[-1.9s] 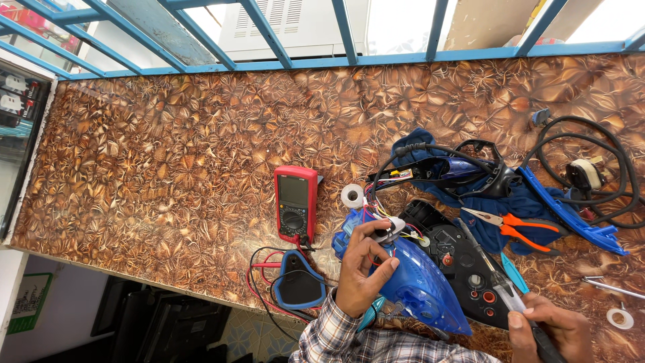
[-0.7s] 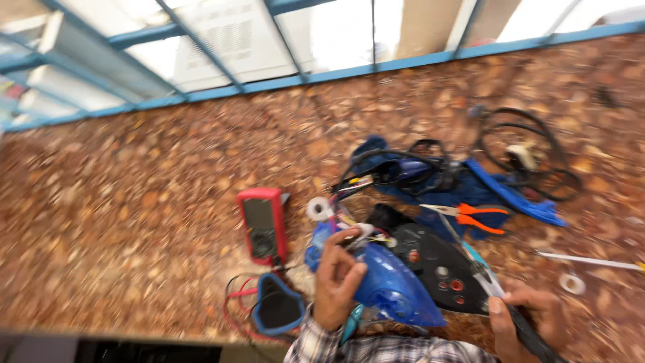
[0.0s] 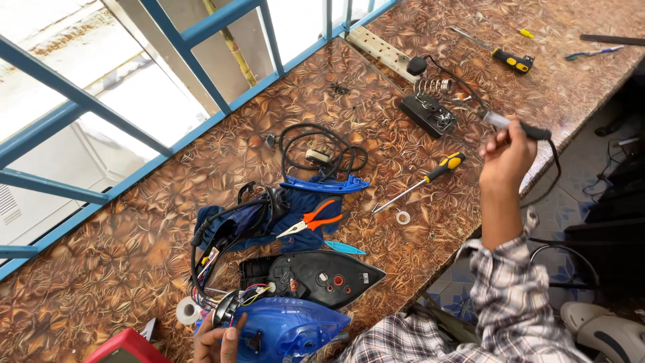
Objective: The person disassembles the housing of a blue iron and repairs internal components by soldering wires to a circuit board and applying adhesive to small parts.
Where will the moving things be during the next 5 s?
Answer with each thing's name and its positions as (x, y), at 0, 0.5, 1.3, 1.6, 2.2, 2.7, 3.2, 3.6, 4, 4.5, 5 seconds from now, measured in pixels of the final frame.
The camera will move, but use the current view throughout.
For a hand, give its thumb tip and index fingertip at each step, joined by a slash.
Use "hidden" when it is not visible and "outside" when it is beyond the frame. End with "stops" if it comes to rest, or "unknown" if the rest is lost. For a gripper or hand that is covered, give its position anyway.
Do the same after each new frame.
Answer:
soldering iron with black handle: (499, 121) (483, 100) (507, 106) (498, 106) hidden hidden hidden hidden hidden (459, 105) (459, 105)
blue plastic iron housing: (282, 328) (282, 328) (282, 328) (282, 328) (282, 328) (282, 328) (282, 328) (282, 328) (268, 339) (267, 335) (260, 338)
round black and chrome dial with wires: (226, 308) (222, 313) (218, 319) (223, 318) (234, 340) (231, 357) (227, 330) (222, 310) stops
long screwdriver with yellow and black handle: (425, 179) (425, 179) (425, 179) (425, 179) (425, 179) (425, 179) (425, 179) (425, 179) (425, 179) (428, 180) (440, 176)
left hand: (230, 335)/(231, 334) (219, 338)/(222, 340) (214, 344)/(218, 345) (210, 341)/(214, 341) (204, 337)/(214, 334) (197, 359)/(211, 356) (210, 351)/(214, 348) outside outside outside outside
right hand: (510, 123)/(509, 123) (499, 102)/(499, 104) (538, 111)/(513, 119) (536, 110)/(513, 120) unknown

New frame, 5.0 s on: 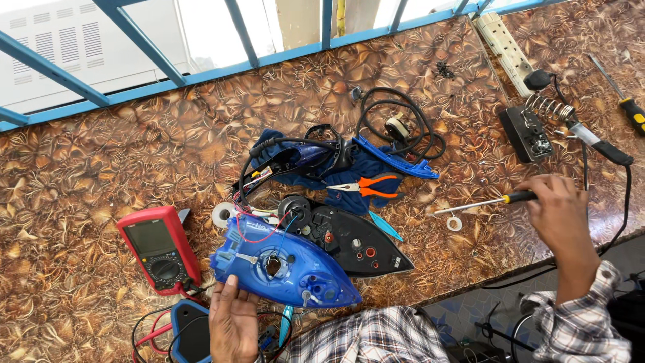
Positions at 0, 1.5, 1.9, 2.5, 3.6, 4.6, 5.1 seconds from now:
blue plastic iron housing: (284, 266) (293, 269) stops
long screwdriver with yellow and black handle: (505, 200) (490, 192) (364, 243) (345, 248) (312, 243) stops
left hand: (232, 280)/(224, 275) (264, 278)/(247, 257) (268, 285)/(254, 260) (265, 287)/(255, 257) (263, 282)/(255, 256) (263, 279)/(255, 250) (265, 278)/(255, 250)
right hand: (531, 205)/(519, 188) (531, 212)/(544, 194) (395, 240)/(415, 223) (351, 252)/(364, 235) (272, 289)/(301, 266) (299, 295)/(295, 254) (298, 303)/(303, 263)

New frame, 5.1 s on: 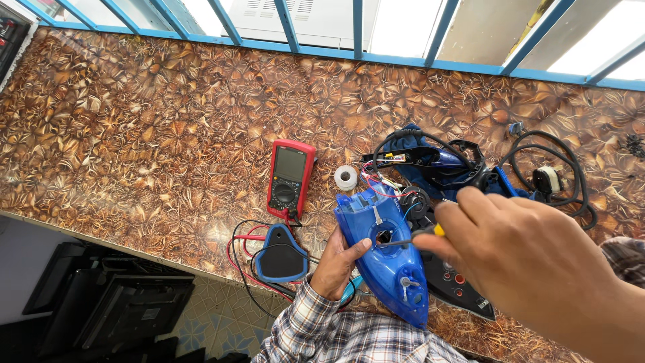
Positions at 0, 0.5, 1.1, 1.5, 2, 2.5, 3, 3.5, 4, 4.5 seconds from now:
blue plastic iron housing: (384, 254) (385, 256) (390, 267) stops
long screwdriver with yellow and black handle: (418, 239) (418, 243) (427, 252) (423, 252) (427, 253) (427, 255) (429, 256) (435, 255) (437, 247) (438, 251)
left hand: (370, 240)/(364, 216) (367, 243)/(363, 217) (376, 254)/(378, 236) (383, 253)/(380, 227) (383, 252)/(380, 225) (383, 249)/(379, 223) (386, 250)/(382, 224) stops
right hand: (423, 267)/(445, 238) (434, 267)/(431, 229) (435, 261)/(453, 243) (446, 290)/(436, 244) (454, 287)/(443, 244) (458, 272)/(447, 251) (474, 275)/(448, 261) (464, 268)/(464, 241) (468, 261)/(468, 221) (481, 250)/(460, 226)

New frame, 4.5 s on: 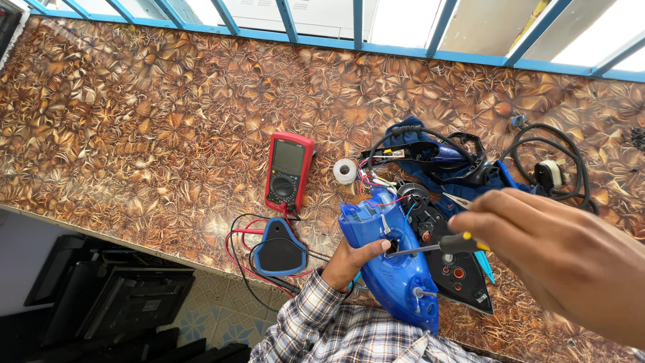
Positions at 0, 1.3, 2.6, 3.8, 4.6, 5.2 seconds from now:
long screwdriver with yellow and black handle: (441, 246) (436, 246) (441, 244) (457, 235) (415, 249) (407, 249)
right hand: (486, 246)/(464, 221) (506, 255)/(456, 261) (506, 247)/(464, 228) (522, 245)/(503, 230) (395, 257)/(404, 253) (395, 256)/(402, 256)

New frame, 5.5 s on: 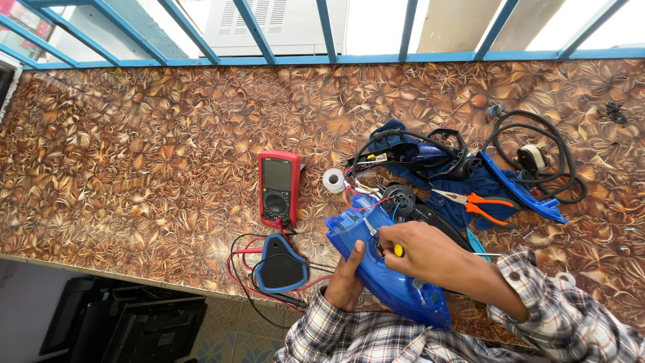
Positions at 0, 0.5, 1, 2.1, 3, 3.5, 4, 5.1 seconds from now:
blue plastic iron housing: (386, 260) (385, 256) (387, 253) (414, 234) (414, 234) (386, 245) (391, 250) (369, 245)
long screwdriver with yellow and black handle: (400, 250) (540, 257) (607, 255) (468, 298) (598, 266) (449, 297) (472, 296) (443, 289)
left hand: (360, 242)/(372, 228) (362, 241)/(367, 232) (360, 251)/(350, 264) (456, 267)/(464, 232) (341, 242)/(349, 229) (328, 240)/(313, 221) (322, 244)/(314, 224) (366, 241)/(366, 229)
right hand: (391, 258)/(396, 256) (508, 258)/(516, 267) (586, 249)/(591, 257) (441, 283)/(445, 267) (568, 264)/(571, 262) (426, 302)/(429, 279) (442, 295)/(435, 293) (423, 291)/(415, 287)

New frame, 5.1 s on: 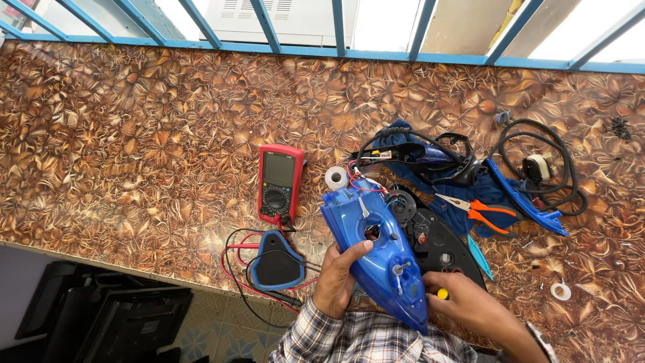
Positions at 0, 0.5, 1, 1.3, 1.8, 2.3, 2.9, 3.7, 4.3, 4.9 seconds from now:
blue plastic iron housing: (377, 250) (375, 252) (366, 240) (366, 237) (367, 237) (367, 236) (369, 240) stops
long screwdriver with yellow and black handle: (442, 294) (532, 248) (441, 212) (433, 206) (440, 201) (444, 201) (437, 207) (440, 194) (433, 200) (436, 200)
left hand: (369, 243)/(368, 230) (372, 243)/(371, 227) (377, 236)/(372, 214) (379, 234)/(375, 213) (379, 234)/(376, 212) (380, 234)/(376, 211) (380, 237)/(377, 217) (386, 238)/(378, 212) stops
right hand: (422, 296)/(413, 291) (564, 261)/(575, 239) (560, 186)/(528, 187) (526, 170)/(508, 176) (538, 158)/(524, 172) (550, 156)/(525, 170) (482, 196)/(474, 189) (490, 196)/(464, 175) (491, 201)/(452, 181) (491, 202)/(457, 179)

